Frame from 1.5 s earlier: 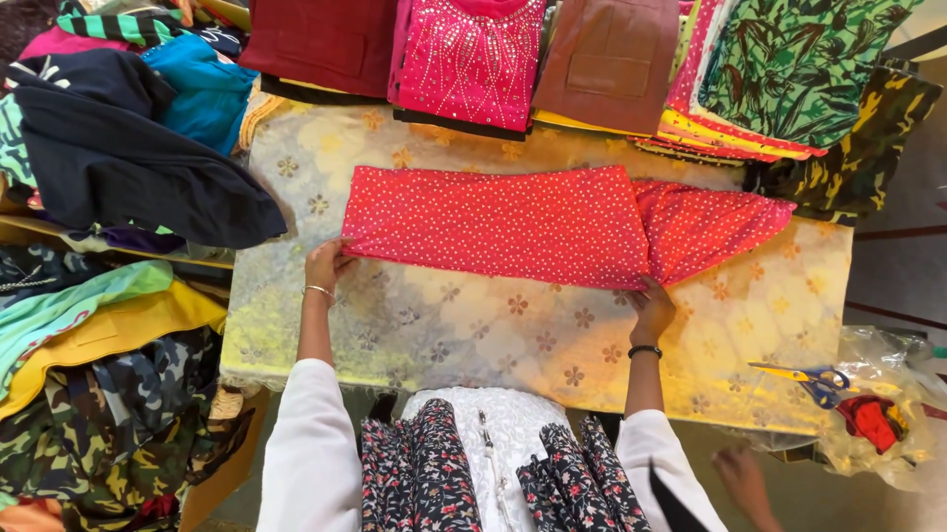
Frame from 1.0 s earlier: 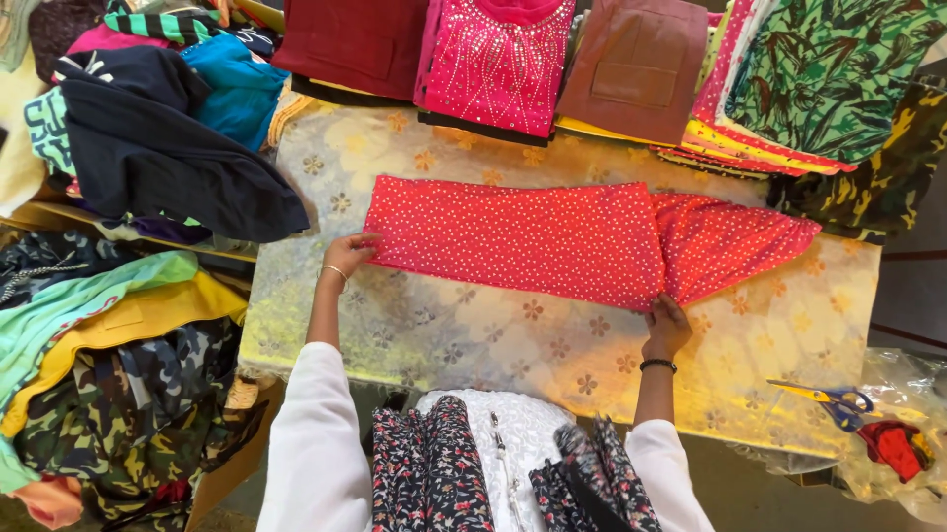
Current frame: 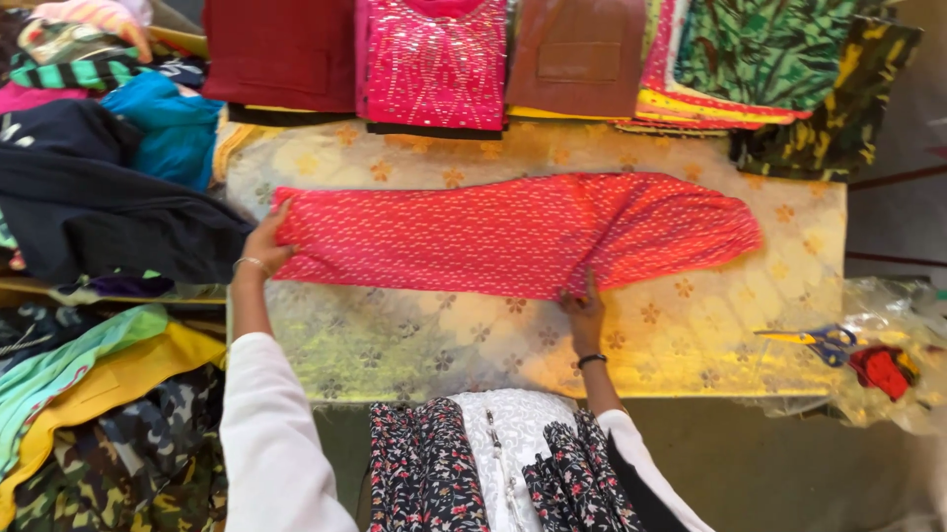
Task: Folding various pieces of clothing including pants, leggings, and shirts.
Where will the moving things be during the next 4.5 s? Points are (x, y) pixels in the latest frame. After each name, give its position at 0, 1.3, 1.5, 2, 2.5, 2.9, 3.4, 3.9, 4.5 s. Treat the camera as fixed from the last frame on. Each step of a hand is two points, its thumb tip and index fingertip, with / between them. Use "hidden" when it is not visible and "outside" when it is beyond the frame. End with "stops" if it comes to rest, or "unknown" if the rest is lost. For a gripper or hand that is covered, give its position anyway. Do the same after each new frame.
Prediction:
red polka dot pants: (511, 236) (521, 231) (517, 232) (520, 232) (514, 228) (510, 229) (490, 228) (498, 229) (506, 234)
left hand: (301, 250)/(291, 197) (543, 269)/(541, 272) (539, 268)/(535, 272) (535, 266)/(533, 270) (538, 276)/(534, 284) (620, 320)/(627, 308) (679, 270)/(693, 255) (702, 254)/(705, 247) (708, 262)/(707, 239)
right hand: (564, 291)/(591, 265) (646, 257)/(655, 243) (722, 228)/(721, 217) (736, 235)/(733, 223) (671, 309)/(674, 305) (649, 301)/(649, 296) (659, 299)/(656, 301) (694, 239)/(683, 238) (726, 254)/(714, 246)

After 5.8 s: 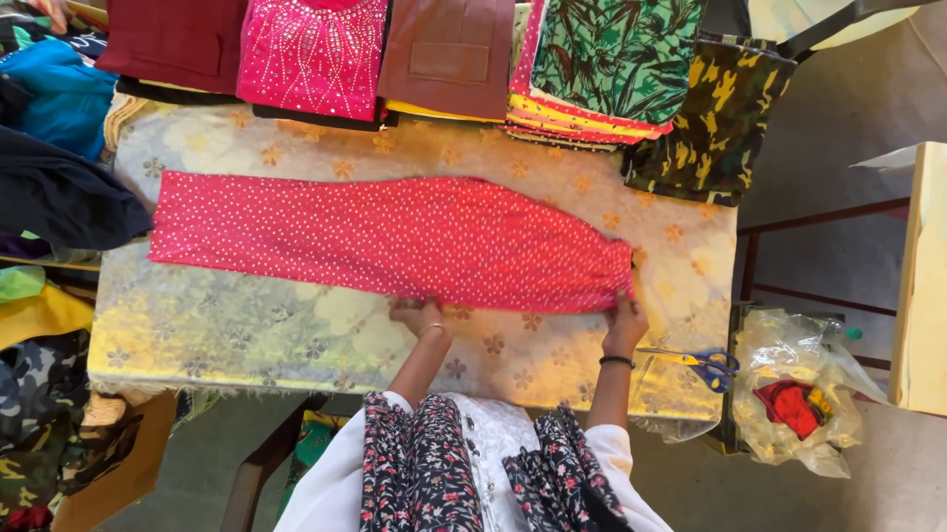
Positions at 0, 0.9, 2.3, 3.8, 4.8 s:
red polka dot pants: (400, 236) (389, 233) (385, 255) (439, 253) (433, 259)
left hand: (429, 288)/(399, 294) (499, 182)/(496, 175) (467, 206)/(469, 188) (186, 216)/(166, 211) (273, 259)/(262, 229)
right hand: (628, 288)/(628, 289) (619, 257)/(625, 267) (622, 261)/(632, 260) (439, 245)/(435, 231) (320, 257)/(318, 246)

